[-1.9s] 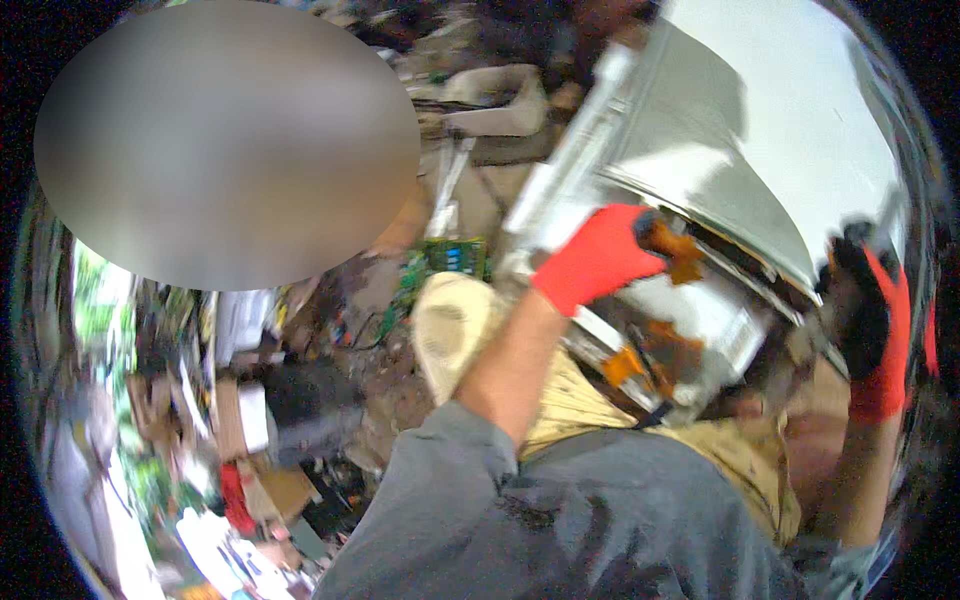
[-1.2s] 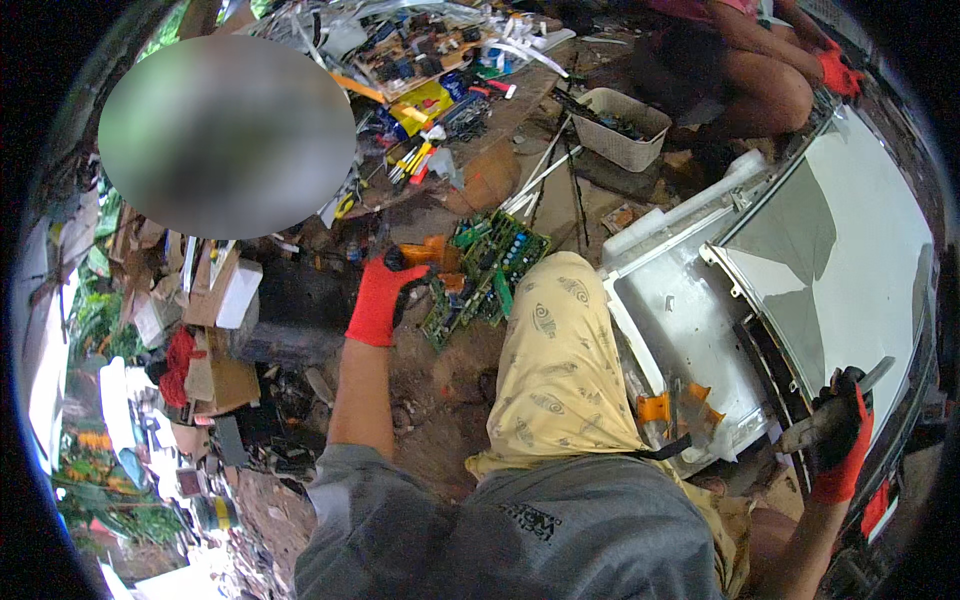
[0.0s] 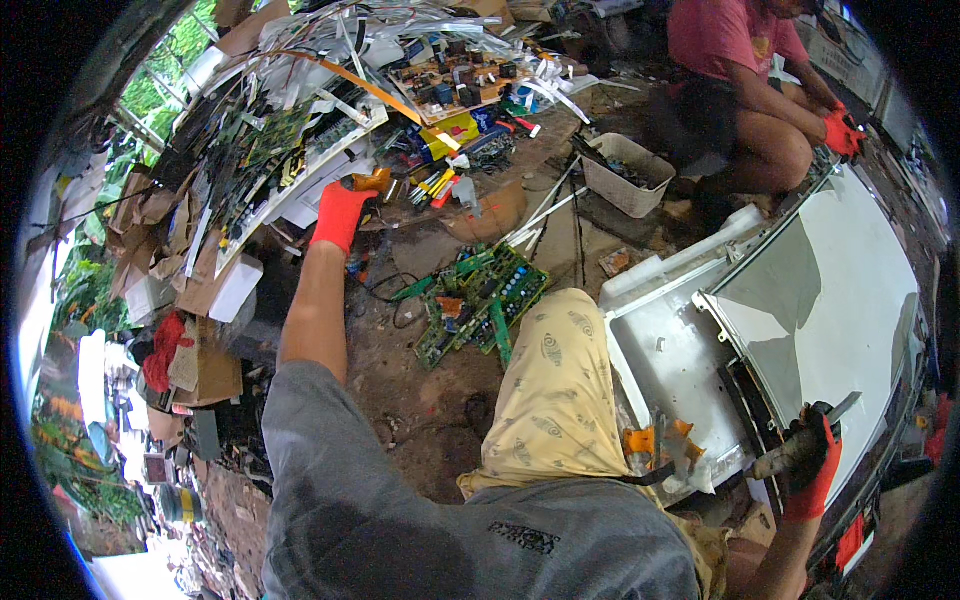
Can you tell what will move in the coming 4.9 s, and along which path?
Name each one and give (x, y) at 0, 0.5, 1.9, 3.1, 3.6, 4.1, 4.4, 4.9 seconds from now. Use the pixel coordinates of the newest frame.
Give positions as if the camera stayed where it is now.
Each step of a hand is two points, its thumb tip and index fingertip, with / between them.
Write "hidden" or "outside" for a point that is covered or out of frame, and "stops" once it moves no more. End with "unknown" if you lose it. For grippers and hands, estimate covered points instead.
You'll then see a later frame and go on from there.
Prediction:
knife with wrapped handle: (802, 439) (801, 439) (799, 438) (779, 386) (793, 408) stops
glass shard with dark edge strip: (667, 441) (667, 441) (667, 441) (667, 441) (664, 448) (682, 434) (688, 431) (712, 415)
bunch of orange flex film pieces: (370, 181) (365, 169) (405, 182) stops
orange flex film piece: (639, 441) (639, 441) (639, 441) (639, 441) (639, 440) (655, 427) (677, 423) (695, 390)
left hand: (374, 193)/(354, 187) (358, 176)/(345, 177) (316, 175)/(315, 168) (632, 428)/(659, 400) (634, 431)/(659, 403) (661, 413)/(675, 398) (677, 406)/(692, 385) (685, 403)/(693, 377)
right hand: (821, 410)/(818, 414) (818, 409)/(813, 409) (807, 412)/(804, 406) (777, 386)/(798, 372) (728, 454)/(747, 427) (687, 460)/(703, 427) (692, 452)/(695, 435) (720, 438)/(712, 430)

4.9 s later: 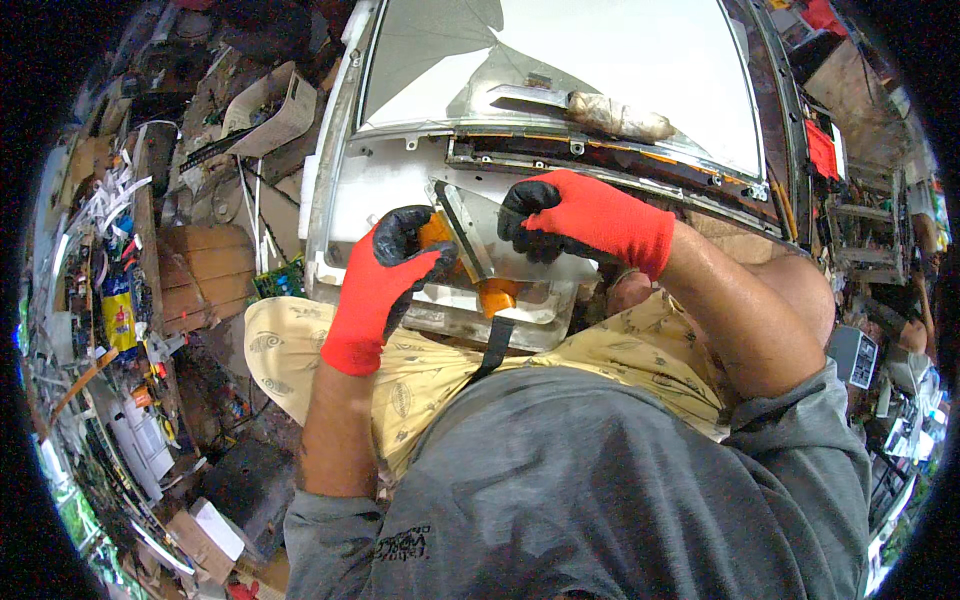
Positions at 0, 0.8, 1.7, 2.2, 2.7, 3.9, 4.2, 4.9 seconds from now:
glass shard with dark edge strip: (477, 232) (469, 242) (461, 244) (461, 246) (452, 238) (384, 179) (418, 221) (433, 214)
orange flex film piece: (435, 229) (433, 232) (433, 226) (434, 222) (411, 224) (355, 142) (428, 185) (445, 180)
left hand: (441, 251)/(430, 213) (437, 243)/(430, 219) (430, 236)/(420, 221) (428, 237)/(418, 225) (420, 230)/(400, 204) (362, 222)/(358, 207) (375, 247)/(368, 225) (407, 233)/(398, 224)
right hand: (527, 232)/(511, 233) (489, 237)/(492, 244) (475, 232)/(478, 241) (467, 233)/(475, 247) (460, 226)/(464, 233) (543, 153)/(530, 140) (615, 157)/(605, 131) (607, 129)/(614, 97)

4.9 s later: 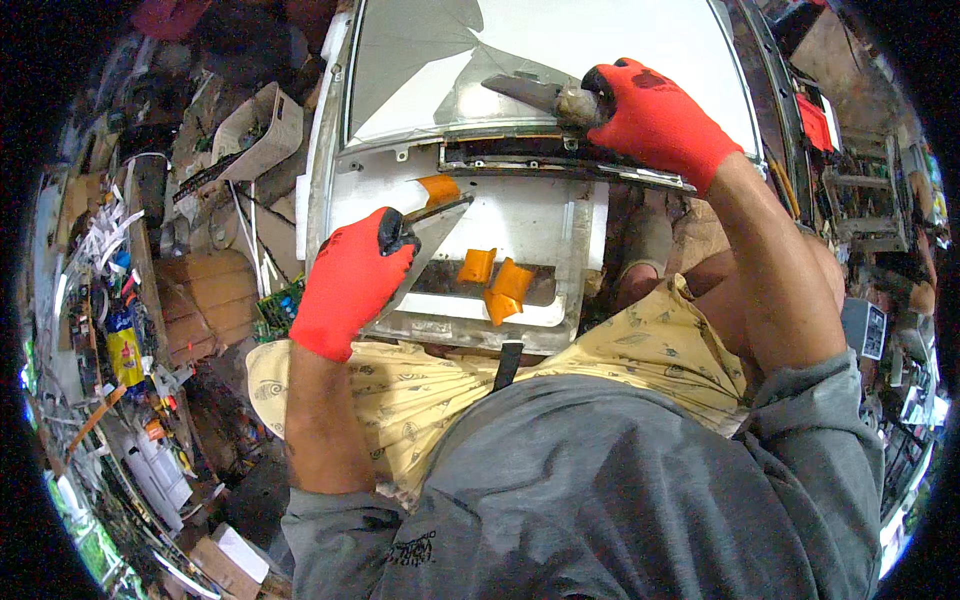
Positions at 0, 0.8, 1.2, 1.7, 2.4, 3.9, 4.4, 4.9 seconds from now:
knife with wrapped handle: (569, 102) (477, 231) (479, 230) (482, 222) (492, 225) (498, 219) (481, 212) (493, 222)
glass shard with dark edge strip: (429, 225) (441, 232) (444, 232) (448, 231) stops
orange flex film piece: (438, 189) (446, 190) (450, 189) (455, 186) stops
left hand: (405, 246)/(394, 237) (426, 255)/(407, 242) (433, 260)/(417, 245) (433, 253)/(420, 240) (436, 250)/(420, 238) stops
right hand: (599, 122)/(602, 88) (535, 270)/(501, 226) (537, 271)/(503, 225) (538, 262)/(509, 215) (543, 262)/(514, 213) (546, 259)/(519, 207) (537, 255)/(508, 199) (542, 267)/(518, 211)

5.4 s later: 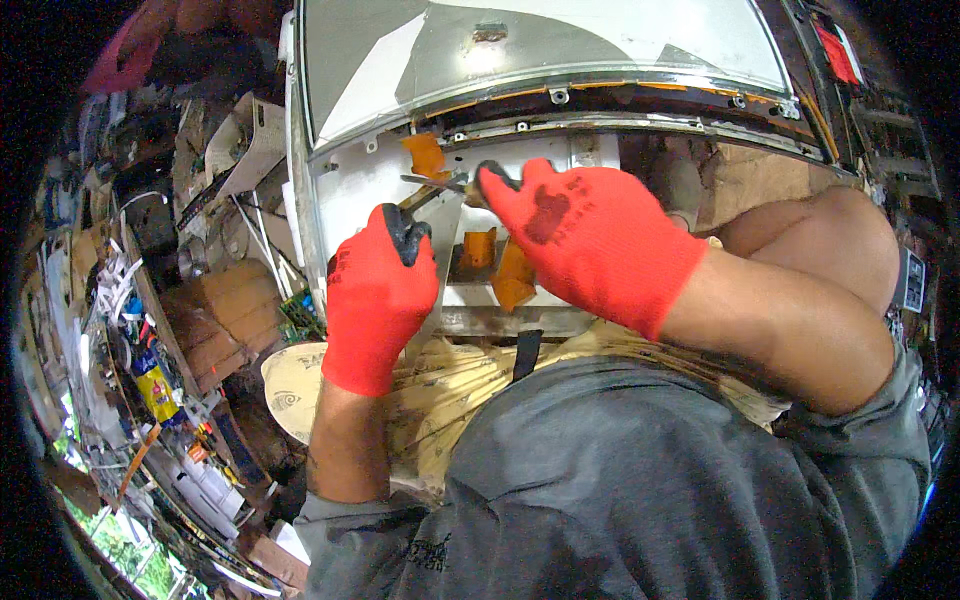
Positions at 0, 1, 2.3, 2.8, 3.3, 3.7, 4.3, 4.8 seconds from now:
knife with wrapped handle: (474, 192) (483, 197) (507, 191) (516, 218) (542, 78) outside (564, 10) (550, 37)
glass shard with dark edge strip: (435, 210) (437, 214) (441, 209) (349, 218) (365, 203) (367, 191) stops
orange flex film piece: (425, 154) (439, 155) (484, 178) (484, 178) (484, 178) (484, 178) (479, 271) (460, 244)
left hand: (423, 240)/(405, 241) (425, 245)/(407, 244) (428, 240)/(410, 240) (325, 244)/(330, 245) (337, 222)/(319, 213) (467, 223)/(478, 174) (461, 268)/(471, 247) (467, 259)/(449, 204)
right hand: (534, 237)/(509, 185) (538, 236)/(508, 184) (557, 236)/(535, 179) (587, 243)/(545, 176) (632, 112)/(590, 41) (671, 59)/outside (686, 67)/(652, 13) (663, 107)/(645, 49)

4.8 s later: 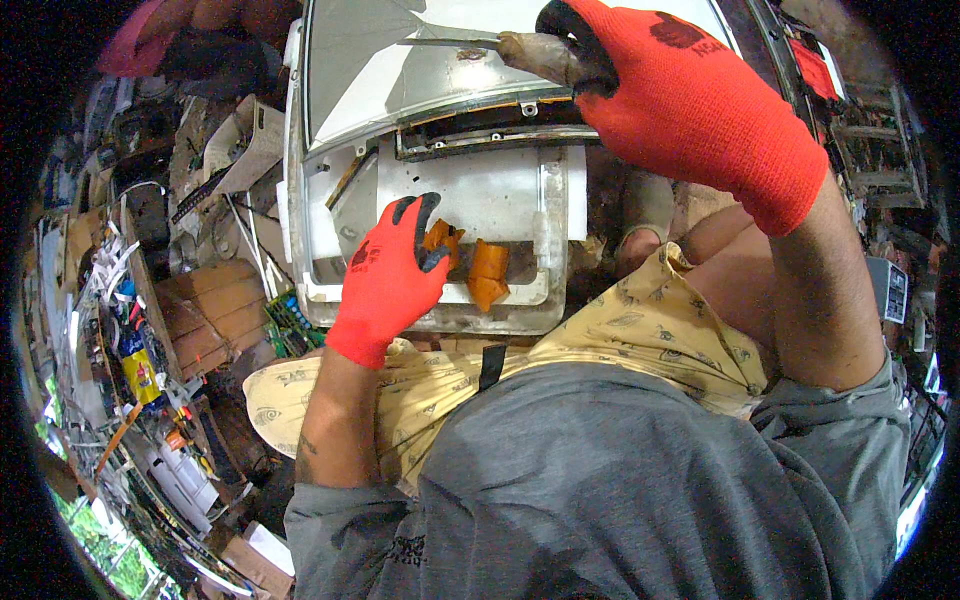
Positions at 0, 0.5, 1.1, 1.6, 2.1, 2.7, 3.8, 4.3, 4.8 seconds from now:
knife with wrapped handle: (514, 49) (513, 52) (513, 58) (513, 62) (569, 190) (517, 219) (569, 162) (579, 149) (625, 150)
orange flex film piece: (437, 237) (443, 235) (435, 260) (425, 224) (434, 232) (443, 235) (491, 264) (400, 249) (283, 235)
orange flex film piece: (451, 247) (453, 241) (456, 231) (456, 231) (456, 231) (451, 229) (500, 258) (376, 265) (206, 288)
orange flex film piece: (490, 261) (490, 261) (490, 261) (490, 261) (490, 261) (490, 261) (498, 265) (416, 244) (308, 220)
left hand: (444, 255)/(430, 204) (434, 249)/(438, 213) (408, 253)/(430, 216) (395, 220)/(400, 199) (406, 224)/(419, 211) (421, 220)/(431, 214) (480, 305)/(486, 234) (477, 282)/(481, 249) (330, 235)/(313, 221)
right hand: (606, 104)/(597, 58) (606, 103)/(591, 53) (601, 125)/(584, 48) (607, 121)/(575, 61) (636, 201)/(597, 152) (567, 231)/(559, 201) (646, 167)/(592, 108) (657, 159)/(603, 96) (665, 168)/(618, 108)

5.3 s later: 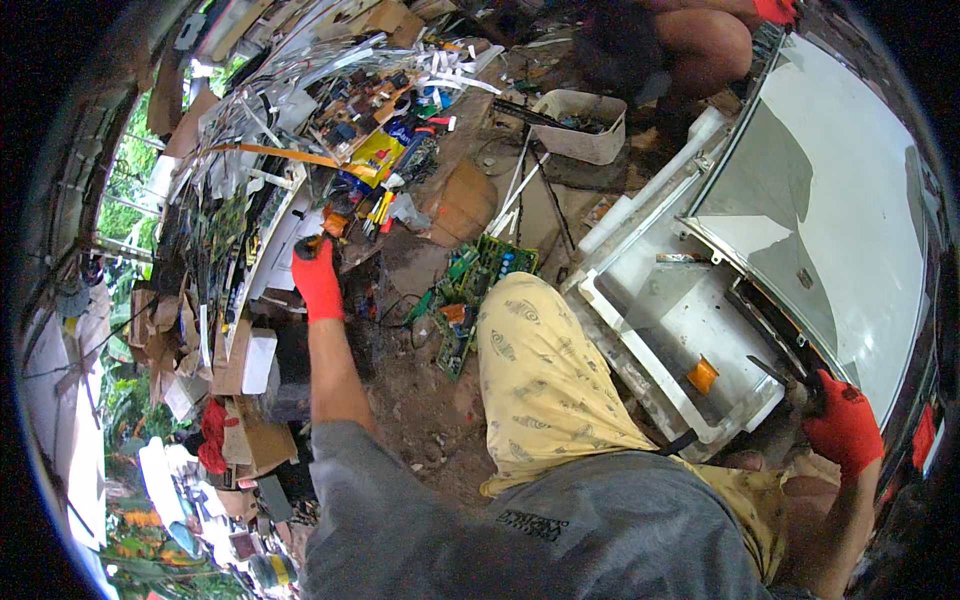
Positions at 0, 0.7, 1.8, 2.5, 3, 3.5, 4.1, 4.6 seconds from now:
knife with wrapped handle: (799, 390) (788, 380) (806, 366) (807, 385) (810, 389) (826, 342) (838, 327) (882, 308)
left hand: (331, 239)/(320, 236) (336, 231)/(313, 217) (457, 385)/(445, 376) (473, 392)/(465, 385) (413, 345)/(394, 337) (312, 246)/(304, 235) (672, 396)/(704, 349) (674, 371)/(696, 349)
right hand: (814, 422)/(823, 371) (805, 412)/(814, 364) (813, 393)/(810, 353) (816, 410)/(821, 361) (815, 414)/(822, 367) (834, 382)/(837, 333) (853, 369)/(858, 332) (885, 347)/(886, 328)

